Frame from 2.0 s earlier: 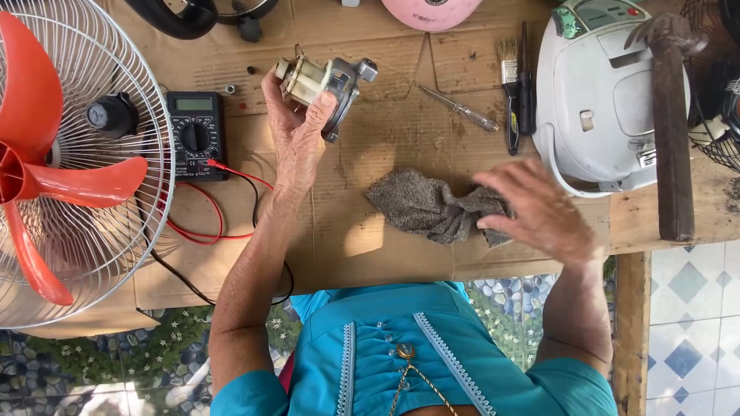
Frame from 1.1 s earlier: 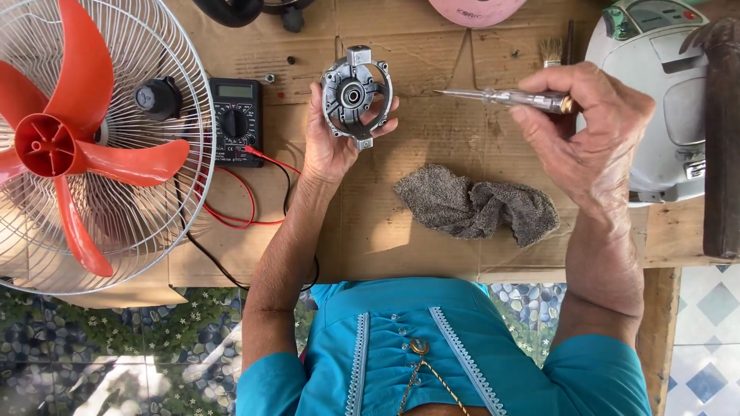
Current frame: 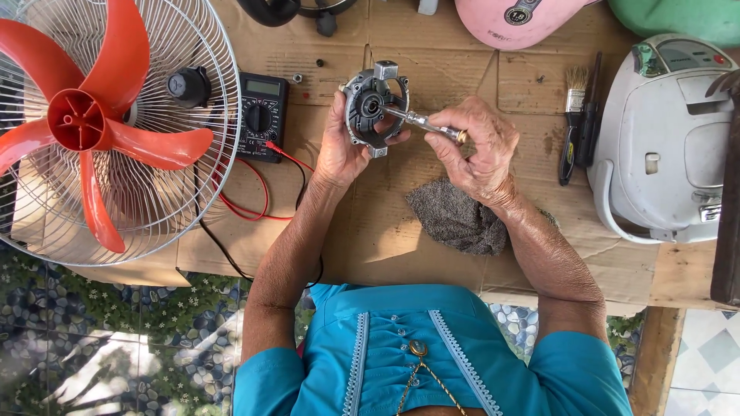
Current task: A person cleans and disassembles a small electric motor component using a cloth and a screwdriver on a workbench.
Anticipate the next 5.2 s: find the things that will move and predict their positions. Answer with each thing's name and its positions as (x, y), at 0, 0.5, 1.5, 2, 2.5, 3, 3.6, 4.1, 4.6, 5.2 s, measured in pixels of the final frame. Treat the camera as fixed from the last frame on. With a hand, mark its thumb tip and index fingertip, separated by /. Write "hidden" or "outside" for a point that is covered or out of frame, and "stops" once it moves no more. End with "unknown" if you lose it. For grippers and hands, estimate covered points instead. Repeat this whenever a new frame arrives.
gray metal motor housing with cream gearbox: (375, 107) (365, 102) (358, 98) (354, 94) (354, 95) (352, 94) (348, 91) (341, 86) (331, 88) (335, 92)
clear-handled tester screwdriver: (424, 122) (405, 127) (400, 114) (419, 97) (415, 102) (406, 120) (396, 113) (398, 107) (395, 115) (396, 121)
left hand: (338, 93)/(382, 89) (329, 86)/(377, 83) (308, 84)/(379, 76) (313, 90)/(375, 83) (320, 95)/(371, 85) (326, 102)/(363, 83) (333, 99)/(349, 90) (323, 95)/(343, 84) (302, 98)/(336, 77) (306, 99)/(339, 84)
right hand: (426, 129)/(431, 118) (419, 143)/(415, 134) (404, 133)/(404, 109) (421, 105)/(429, 94) (425, 118)/(423, 107) (414, 130)/(423, 119) (401, 118)/(404, 109) (408, 116)/(409, 105) (407, 121)/(402, 112) (405, 130)/(401, 117)

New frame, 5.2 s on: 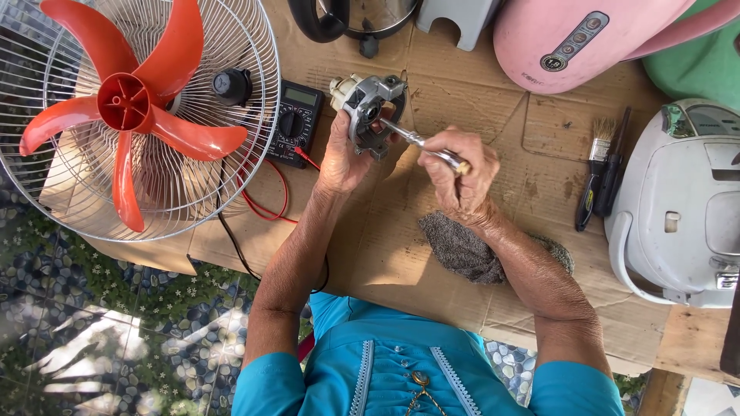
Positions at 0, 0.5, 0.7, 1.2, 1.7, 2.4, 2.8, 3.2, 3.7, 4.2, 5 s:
gray metal motor housing with cream gearbox: (369, 110) (369, 107) (370, 108) (383, 109) (458, 71) (446, 75) (447, 80) (445, 76) (444, 74) (442, 72) (438, 71)
clear-handled tester screwdriver: (423, 144) (420, 144) (422, 144) (435, 138) (508, 98) (487, 88) (470, 109) (467, 106) (470, 104) (480, 91) (485, 101)
left hand: (341, 113)/(374, 103) (344, 108)/(375, 100) (343, 107)/(375, 99) (354, 103)/(391, 103) (432, 52)/(472, 64) (414, 56)/(459, 71) (413, 57)/(457, 70) (409, 53)/(457, 69) (401, 52)/(455, 68) (399, 60)/(454, 70) (404, 56)/(449, 66)
right hand: (431, 155)/(429, 141) (425, 153)/(427, 144) (427, 149)/(430, 141) (440, 140)/(438, 137) (524, 98)/(517, 95) (496, 90)/(492, 87) (468, 103)/(466, 100) (467, 107)/(468, 101) (473, 109)/(472, 102) (485, 105)/(485, 93) (495, 114)/(497, 103)

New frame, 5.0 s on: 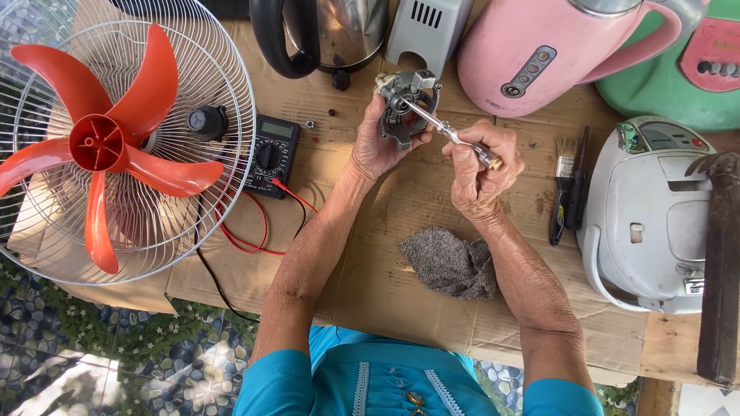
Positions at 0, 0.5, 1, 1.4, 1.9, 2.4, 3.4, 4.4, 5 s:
gray metal motor housing with cream gearbox: (407, 103) (410, 104) (381, 78) (387, 76) (389, 79) (394, 83) (376, 76) (379, 80) (390, 80)
clear-handled tester screwdriver: (450, 133) (445, 125) (430, 90) (441, 99) (448, 101) (464, 96) (438, 131) (451, 126) (439, 140)
left hand: (374, 91)/(418, 97) (384, 95)/(421, 97) (375, 91)/(395, 72) (386, 94)/(398, 64) (391, 101)/(396, 62) (402, 104)/(403, 67) (394, 96)/(359, 67) (392, 102)/(344, 89) (408, 106)/(378, 60)
right hand: (459, 145)/(462, 133) (447, 137)/(453, 126) (448, 90)/(456, 76) (460, 109)/(461, 98) (480, 96)/(477, 95) (501, 82)/(490, 99) (426, 158)/(440, 137) (434, 182)/(444, 180) (445, 141)/(446, 127)

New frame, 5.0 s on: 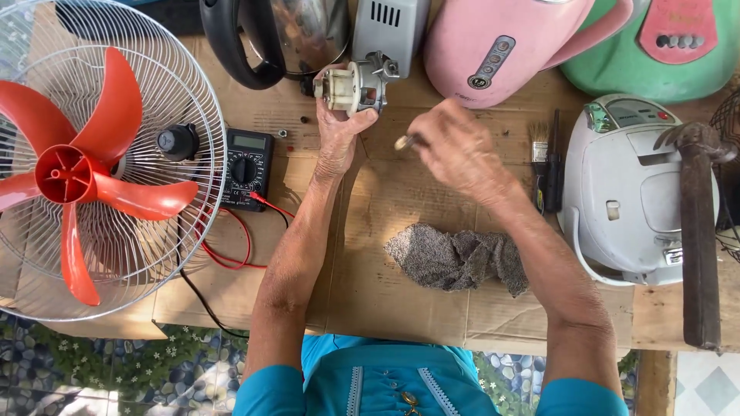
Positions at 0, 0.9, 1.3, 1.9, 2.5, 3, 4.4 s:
gray metal motor housing with cream gearbox: (355, 87) (373, 94) (373, 98) (370, 100) (369, 100) (371, 103) (388, 114)
clear-handled tester screwdriver: (410, 141) (465, 73) (440, 80) (433, 92) (445, 96) (471, 94) (439, 92)
left hand: (376, 111)/(341, 67) (391, 131)/(357, 73) (389, 123)/(362, 76) (387, 120)/(362, 81) (384, 120)/(360, 80) (387, 124)/(364, 81) (384, 139)/(381, 79)
right hand: (416, 142)/(415, 128) (473, 71)/(517, 45) (440, 77)/(460, 58) (437, 86)/(458, 72) (451, 92)/(472, 83) (490, 89)/(515, 73) (446, 82)/(444, 69)

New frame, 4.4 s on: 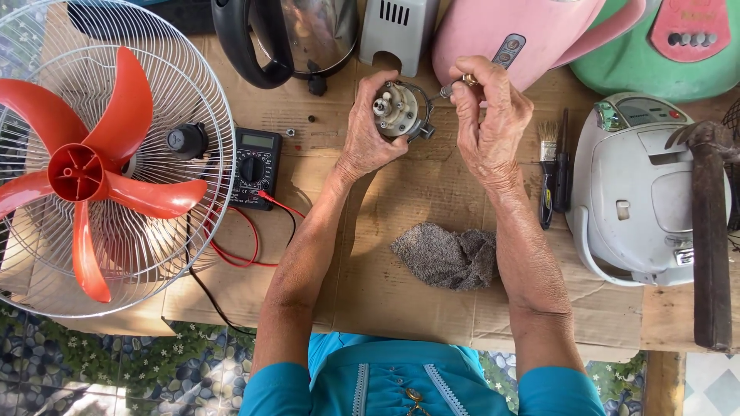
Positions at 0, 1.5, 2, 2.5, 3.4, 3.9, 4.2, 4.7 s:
clear-handled tester screwdriver: (453, 88) (442, 90) (437, 98) (444, 92) (490, 111) (451, 87) (449, 89) (461, 82)
left hand: (395, 135)/(393, 75) (428, 144)/(407, 84) (427, 141)/(400, 75) (428, 140)/(402, 81) (422, 143)/(402, 86) (422, 140)/(400, 84) (421, 142)/(400, 85) (427, 145)/(399, 87)
right hand: (461, 77)/(460, 64) (448, 90)/(436, 72) (436, 101)/(430, 87) (436, 89)/(440, 77) (508, 88)/(505, 76) (438, 79)/(446, 70) (442, 78)/(448, 71) (476, 73)/(490, 52)

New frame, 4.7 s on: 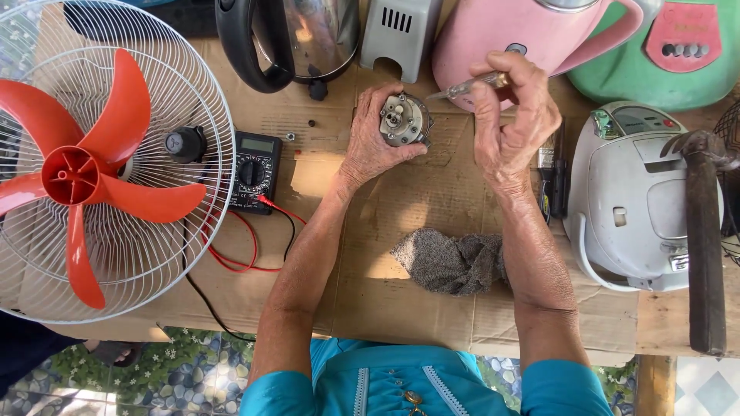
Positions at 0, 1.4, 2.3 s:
clear-handled tester screwdriver: (466, 88) (433, 102) (435, 97)
right hand: (482, 79)/(496, 58) (422, 98)/(424, 80) (431, 92)/(440, 73)

